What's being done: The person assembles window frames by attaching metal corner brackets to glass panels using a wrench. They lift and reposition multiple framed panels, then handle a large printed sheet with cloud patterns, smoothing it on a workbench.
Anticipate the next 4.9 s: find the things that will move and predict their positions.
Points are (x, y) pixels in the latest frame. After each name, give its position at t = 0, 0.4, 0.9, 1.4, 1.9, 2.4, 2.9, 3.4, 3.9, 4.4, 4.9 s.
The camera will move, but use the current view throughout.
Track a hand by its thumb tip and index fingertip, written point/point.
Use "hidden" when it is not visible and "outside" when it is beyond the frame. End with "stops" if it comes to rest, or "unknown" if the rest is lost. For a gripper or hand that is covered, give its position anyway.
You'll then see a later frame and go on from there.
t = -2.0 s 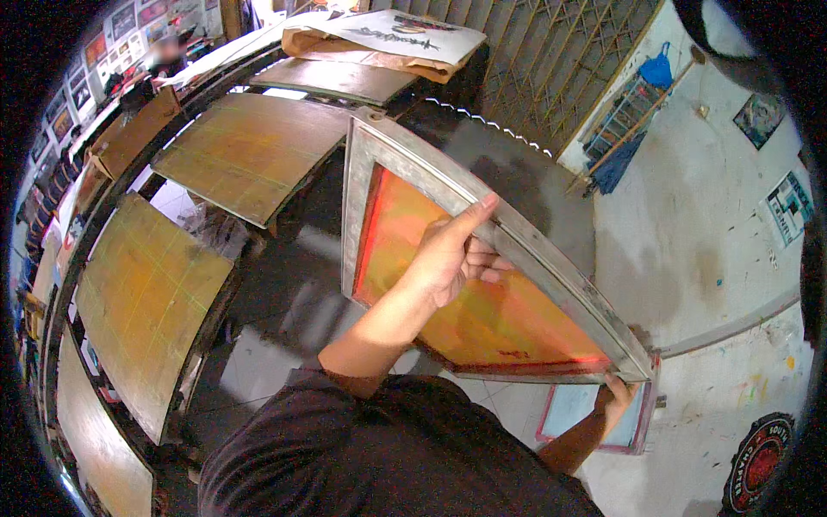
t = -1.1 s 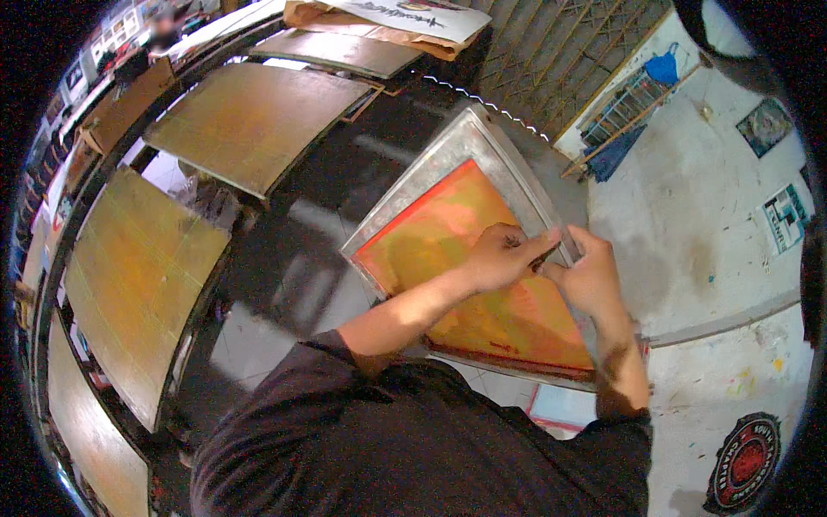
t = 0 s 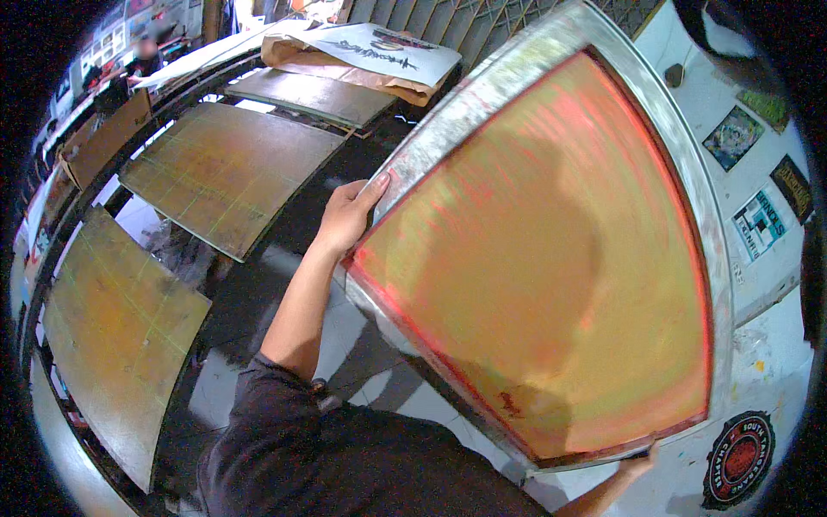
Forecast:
metal screen-printing frame with orange mesh: (543, 265) (543, 305) (519, 319) (510, 345) (605, 347) (648, 370) (588, 433) (580, 413) (587, 402) (598, 408) (595, 402)
left hand: (380, 177)/(386, 196) (439, 206)/(401, 215) (497, 220)/(420, 233) (502, 270)/(457, 212) (575, 318)/(581, 273) (622, 339)/(638, 300) (599, 420)/(612, 397) (529, 332)/(525, 319) (562, 339)/(559, 328) (573, 359)/(569, 349) (460, 411)/(461, 408)
right hand: (658, 441)/(654, 428) (600, 419)/(593, 405) (560, 420)/(553, 412) (519, 424)/(511, 421) (640, 458)/(647, 463) (667, 404)/(685, 383) (589, 448)/(602, 442) (586, 426)/(594, 429) (589, 418)/(593, 421) (597, 419)/(607, 414) (587, 402)/(590, 396)

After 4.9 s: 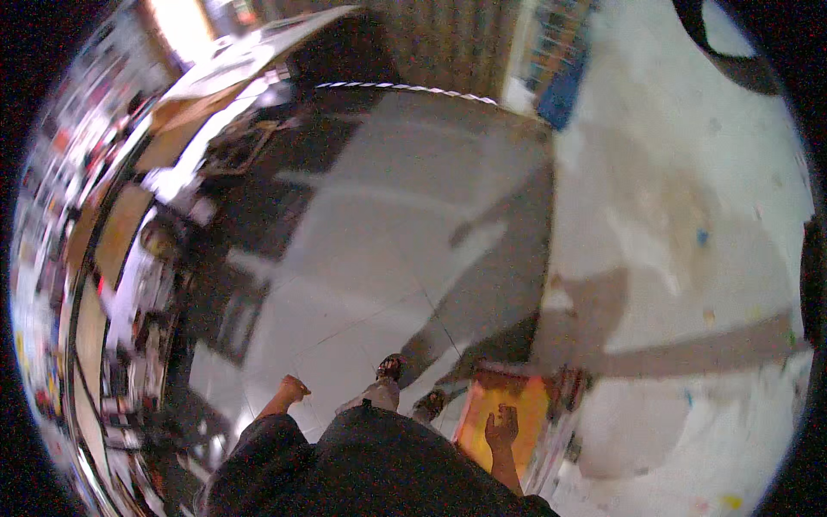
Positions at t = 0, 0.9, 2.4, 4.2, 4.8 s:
white sheet with black lettering and graphic: (258, 45) (258, 45) (239, 68) (214, 78) (214, 78)
left hand: (300, 394)/(309, 391) (285, 387)/(284, 390) (210, 103)/(211, 105) (146, 209)/(142, 207) (137, 266)/(129, 264)
right hand: (491, 413)/(501, 404) (372, 262)/(364, 256) (308, 97)/(312, 99) (295, 132)/(297, 130) (233, 213)/(238, 209)

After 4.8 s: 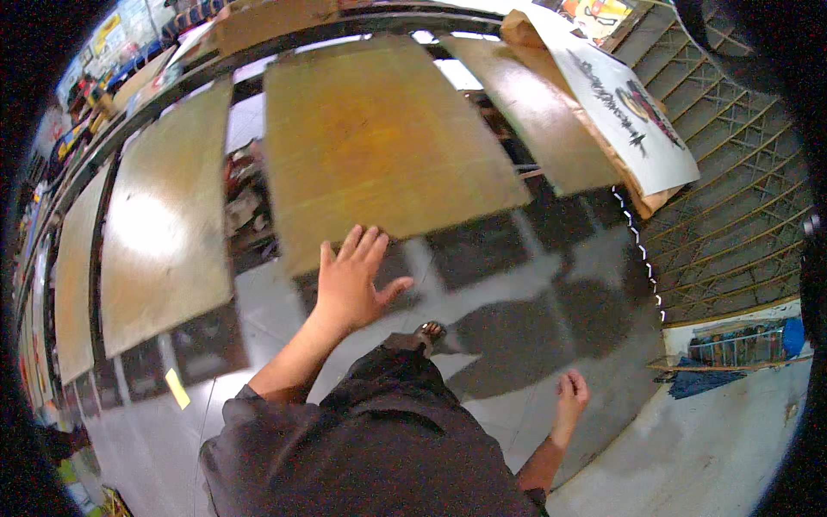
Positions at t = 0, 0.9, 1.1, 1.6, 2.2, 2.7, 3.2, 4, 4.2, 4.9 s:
left hand: (406, 285)/(380, 239) (149, 378)/(137, 340) (106, 391)/(98, 371) (75, 362)/(71, 344) (50, 371)/(47, 366) unknown
right hand: (564, 378)/(567, 373) (305, 511)/(315, 507) (258, 502)/(266, 497) (208, 505)/(219, 504) (126, 441)/(132, 438) (141, 492)/(149, 492) (99, 445)/(105, 444) (105, 461)/(111, 462) (105, 460)/(111, 462) (117, 472)/(121, 473)

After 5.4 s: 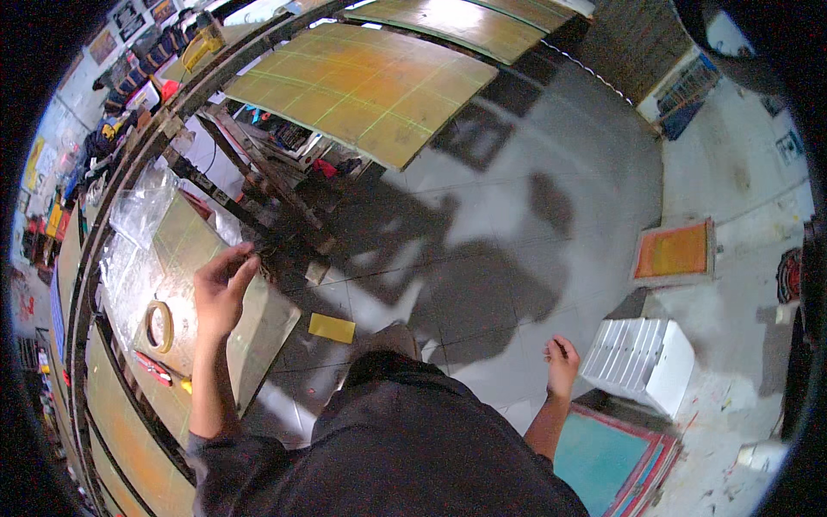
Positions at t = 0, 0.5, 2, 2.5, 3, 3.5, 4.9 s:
small dark bolt: (255, 252) (353, 114) (402, 128) (410, 113) (518, 224) (481, 407) outside
left hand: (249, 259)/(249, 248) (350, 119)/(353, 113) (407, 130)/(402, 129) (415, 118)/(410, 112) (525, 224)/(515, 224) (485, 406)/(478, 408) outside
right hand: (551, 344)/(554, 337) (574, 224)/(576, 221) (419, 22)/(415, 22) (416, 26)/(412, 28) (521, 210)/(516, 213) (481, 398)/(473, 411) outside

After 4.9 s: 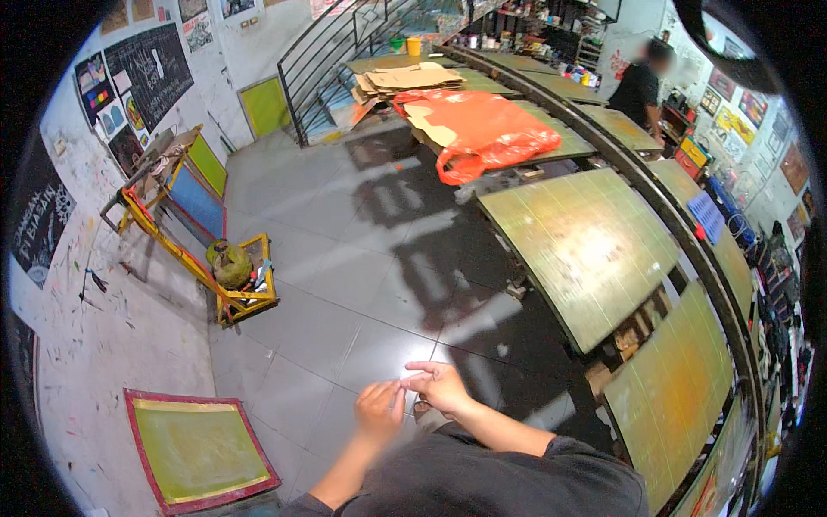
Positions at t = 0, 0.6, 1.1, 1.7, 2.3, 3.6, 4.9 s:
small dark bolt: (402, 384) (288, 205) (288, 125) (280, 95) (320, 72) hidden hidden
left hand: (398, 393)/(396, 386) (285, 206)/(287, 207) (285, 128)/(287, 128) (278, 97)/(281, 97) (317, 73)/(319, 73) (441, 50)/(442, 50) (554, 71)/(555, 73)
right hand: (404, 386)/(405, 369) (290, 198)/(294, 195) (290, 125)/(289, 120) (280, 94)/(279, 92) (319, 70)/(320, 69) (445, 50)/(450, 52) (549, 69)/(550, 74)

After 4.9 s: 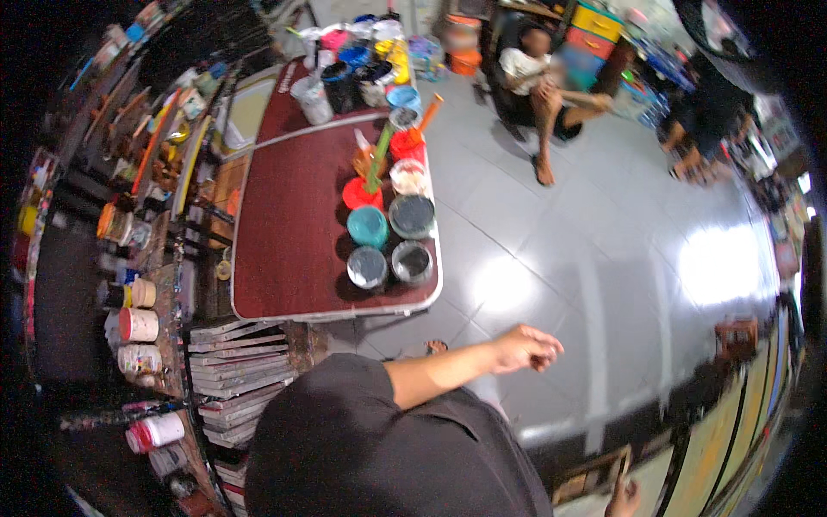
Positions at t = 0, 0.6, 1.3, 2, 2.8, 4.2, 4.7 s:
left hand: (553, 350)/(561, 352) (655, 275)/(655, 278) (738, 279)/(736, 282) (767, 264)/(766, 263) (780, 258)/(779, 262) (789, 249)/(787, 251) (795, 260)/(794, 262)
right hand: (623, 464)/(633, 462) (691, 435)/(693, 439) (742, 342)/(745, 341) (769, 264)/(771, 262) (778, 263)/(778, 263) (795, 263)/(795, 263) (797, 265)/(797, 264)

